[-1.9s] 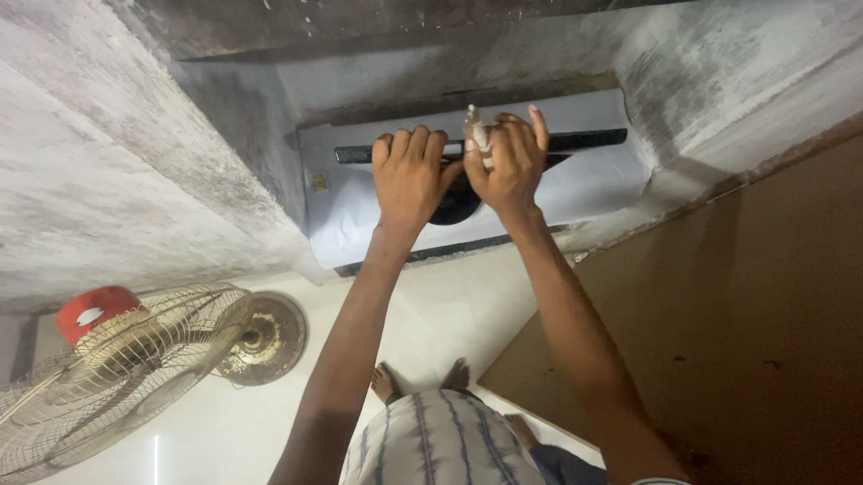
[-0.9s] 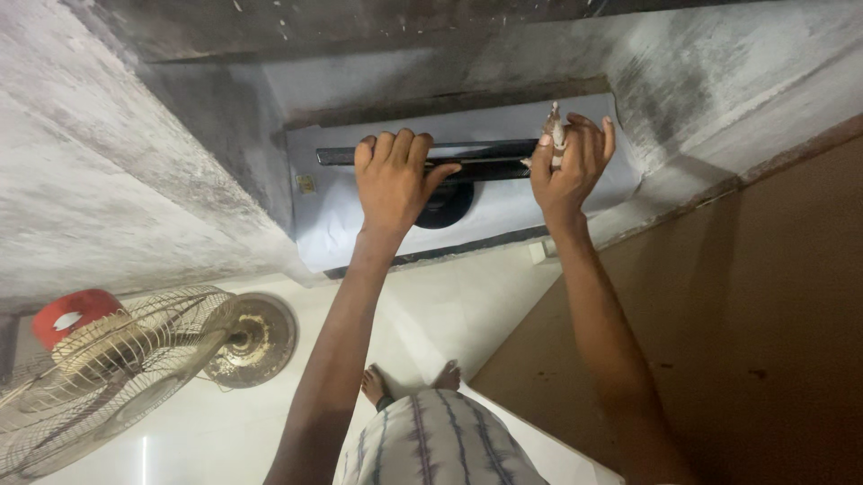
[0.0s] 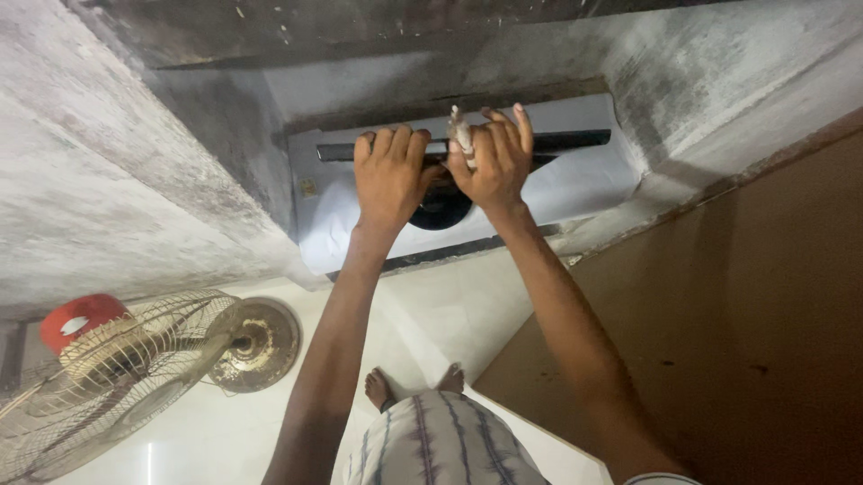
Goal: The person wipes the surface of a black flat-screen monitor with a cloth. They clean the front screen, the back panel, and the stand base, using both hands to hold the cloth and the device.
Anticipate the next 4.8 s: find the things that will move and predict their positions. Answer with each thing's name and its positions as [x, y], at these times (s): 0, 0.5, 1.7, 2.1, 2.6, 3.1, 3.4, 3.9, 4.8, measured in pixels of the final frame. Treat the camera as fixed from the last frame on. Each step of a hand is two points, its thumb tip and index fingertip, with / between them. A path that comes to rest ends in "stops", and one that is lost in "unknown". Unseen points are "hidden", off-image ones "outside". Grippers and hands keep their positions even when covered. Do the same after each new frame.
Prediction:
patterned brown and white cloth: [462, 136] [565, 134] [452, 128] [448, 130] [452, 129] [382, 134] [396, 136] [528, 131] [461, 133]
left hand: [438, 170]/[425, 140] [447, 167]/[430, 135] [425, 158]/[427, 135] [422, 169]/[411, 131] [392, 172]/[366, 141] [371, 167]/[363, 148] [379, 174]/[365, 148] [394, 175]/[366, 148] [388, 175]/[362, 150]
right hand: [457, 138]/[471, 137] [559, 131]/[570, 128] [446, 130]/[460, 128] [442, 133]/[458, 128] [441, 134]/[454, 134] [376, 145]/[394, 140] [391, 145]/[409, 139] [522, 134]/[532, 126] [455, 137]/[465, 131]

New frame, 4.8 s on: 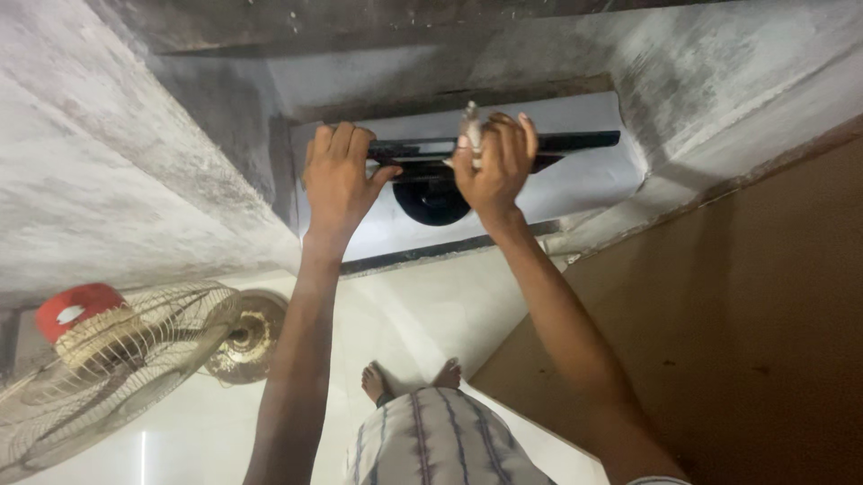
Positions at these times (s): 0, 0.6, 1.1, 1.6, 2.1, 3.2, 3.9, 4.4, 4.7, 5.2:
patterned brown and white cloth: [473, 133] [438, 132] [447, 144] [450, 149] [450, 149] [419, 146] [506, 147] [535, 150] stops
black flat-screen monitor: [461, 155] [458, 150] [470, 161] [470, 164] [472, 165] [477, 162] [471, 165] [479, 170] [484, 170] [492, 171]
left hand: [398, 172]/[373, 145] [399, 174]/[373, 144] [404, 178]/[379, 151] [405, 180]/[380, 153] [405, 182]/[383, 153] [388, 176]/[383, 147] [408, 179]/[384, 145] [416, 184]/[390, 151] [419, 184]/[392, 153] [423, 185]/[398, 153]
right hand: [467, 137]/[478, 132] [429, 139]/[444, 133] [438, 152]/[453, 141] [440, 152]/[456, 143] [442, 154]/[458, 146] [411, 149]/[429, 140] [497, 150]/[514, 141] [527, 152]/[539, 144] [528, 154]/[540, 145] [531, 156]/[545, 152]

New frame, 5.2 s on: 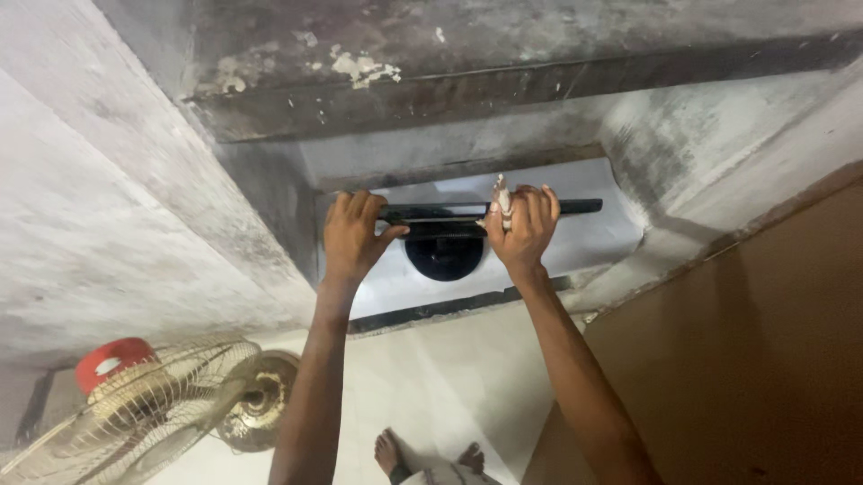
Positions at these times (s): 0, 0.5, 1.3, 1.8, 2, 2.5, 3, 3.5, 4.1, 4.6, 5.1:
patterned brown and white cloth: [503, 201] [507, 206] [508, 215] [511, 216] [504, 218] [504, 219] [465, 215] [394, 209] [523, 202] [564, 197] [567, 196]
left hand: [408, 233]/[385, 207] [411, 235]/[387, 208] [409, 240]/[385, 211] [406, 239]/[384, 213] [404, 240]/[384, 215] [402, 242]/[382, 217] [402, 241]/[380, 217] [387, 231]/[377, 219] [401, 233]/[378, 205] [405, 235]/[379, 207] [407, 239]/[380, 213]
right hand: [495, 204]/[507, 201] [499, 208]/[511, 205] [502, 214]/[515, 210] [503, 218]/[517, 212] [498, 218]/[512, 211] [496, 220]/[510, 213] [458, 216]/[472, 210] [389, 217]/[407, 212] [516, 201]/[529, 197] [558, 197]/[568, 195] [560, 200]/[568, 195]

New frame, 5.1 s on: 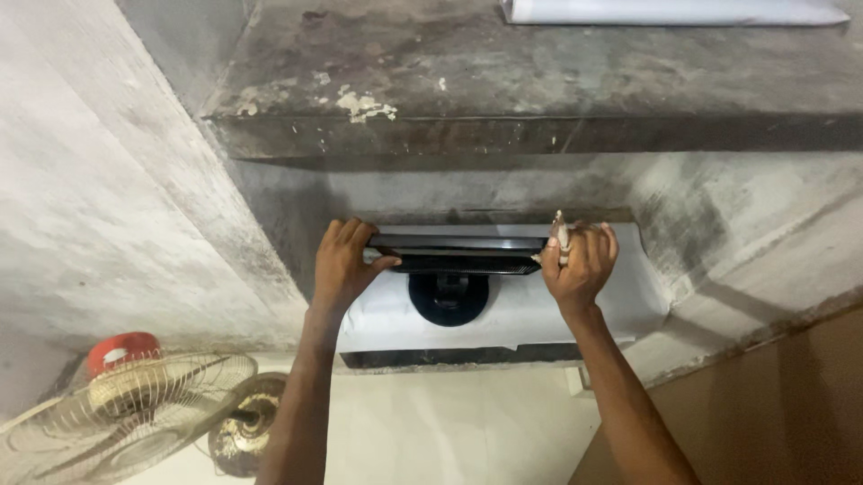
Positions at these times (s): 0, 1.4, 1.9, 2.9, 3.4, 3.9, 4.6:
patterned brown and white cloth: [561, 237] [401, 232] [436, 226] [554, 235] [477, 237] [388, 240] [456, 244]
right hand: [553, 239]/[564, 236] [390, 241]/[415, 233] [426, 237]/[450, 226] [539, 238]/[558, 237] [452, 256]/[491, 224] [381, 261]/[400, 226] [452, 254]/[471, 227]

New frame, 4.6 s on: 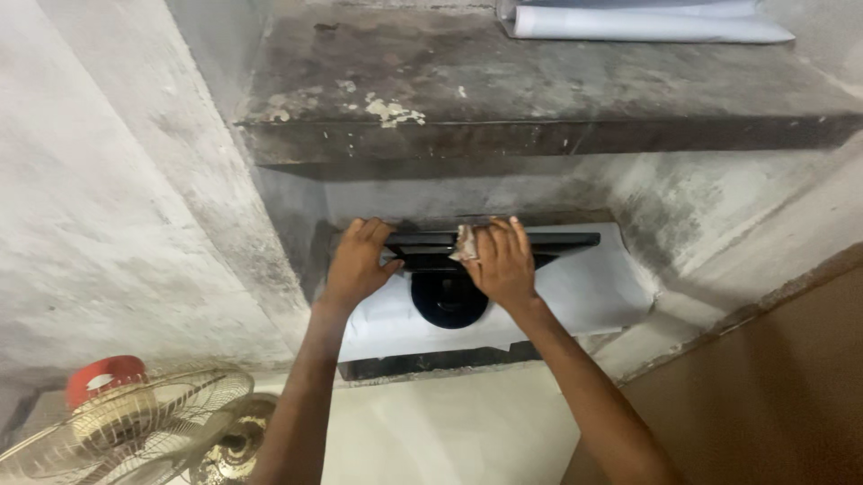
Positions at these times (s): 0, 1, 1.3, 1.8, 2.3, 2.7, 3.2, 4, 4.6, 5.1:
patterned brown and white cloth: [465, 244] [551, 240] [498, 239] [416, 240] [418, 250] [420, 251] [422, 244] [426, 266] [389, 269] [390, 266]
left hand: [400, 265]/[394, 229] [398, 265]/[392, 234] [400, 266]/[393, 234] [422, 265]/[398, 237] [409, 250]/[396, 243] [407, 252]/[391, 236] [436, 273]/[431, 235] [438, 243]/[415, 244] [389, 241]/[373, 244] [385, 235]/[372, 239]
right hand: [462, 253]/[479, 228] [541, 249]/[561, 233] [490, 250]/[510, 233] [412, 261]/[430, 232] [420, 283]/[437, 228] [431, 282]/[455, 239] [435, 274]/[455, 238] [432, 286]/[456, 241] [435, 276]/[452, 237] [500, 268]/[526, 243]

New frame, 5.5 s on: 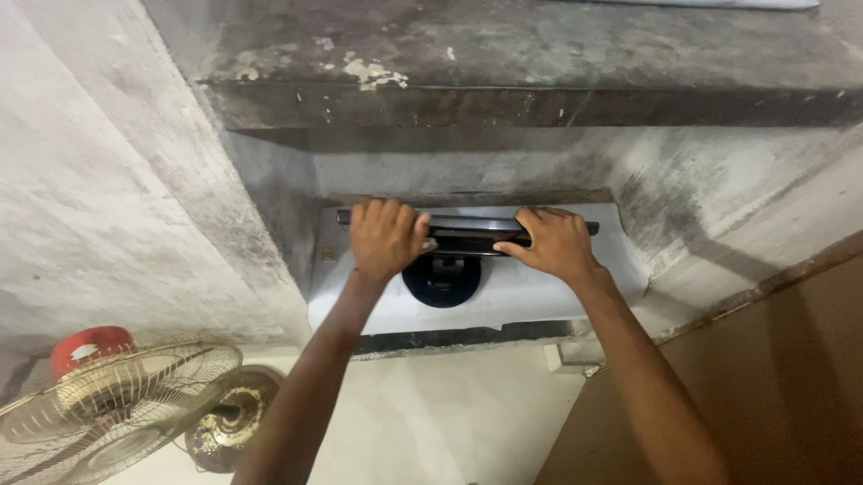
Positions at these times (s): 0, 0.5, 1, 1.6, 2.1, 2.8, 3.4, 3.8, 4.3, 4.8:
patterned brown and white cloth: [426, 242] hidden hidden [447, 242] [400, 239] [387, 234] [389, 227] [389, 228] [356, 237] [355, 249]
left hand: [426, 213]/[408, 216] [518, 215]/[501, 224] [516, 215]/[500, 220] [445, 209]/[434, 214] [392, 204]/[384, 210] [376, 198]/[372, 201] [374, 186]/[369, 190] [379, 187]/[370, 188] [330, 207]/[346, 220] [380, 248]/[355, 229]
right hand: [497, 249]/[523, 224] [506, 236]/[522, 229] [508, 234]/[521, 222] [492, 244]/[519, 224] [493, 239]/[521, 220] [494, 239]/[522, 218] [496, 236]/[521, 208] [495, 234]/[516, 199] [494, 236]/[517, 204] [493, 248]/[518, 218]

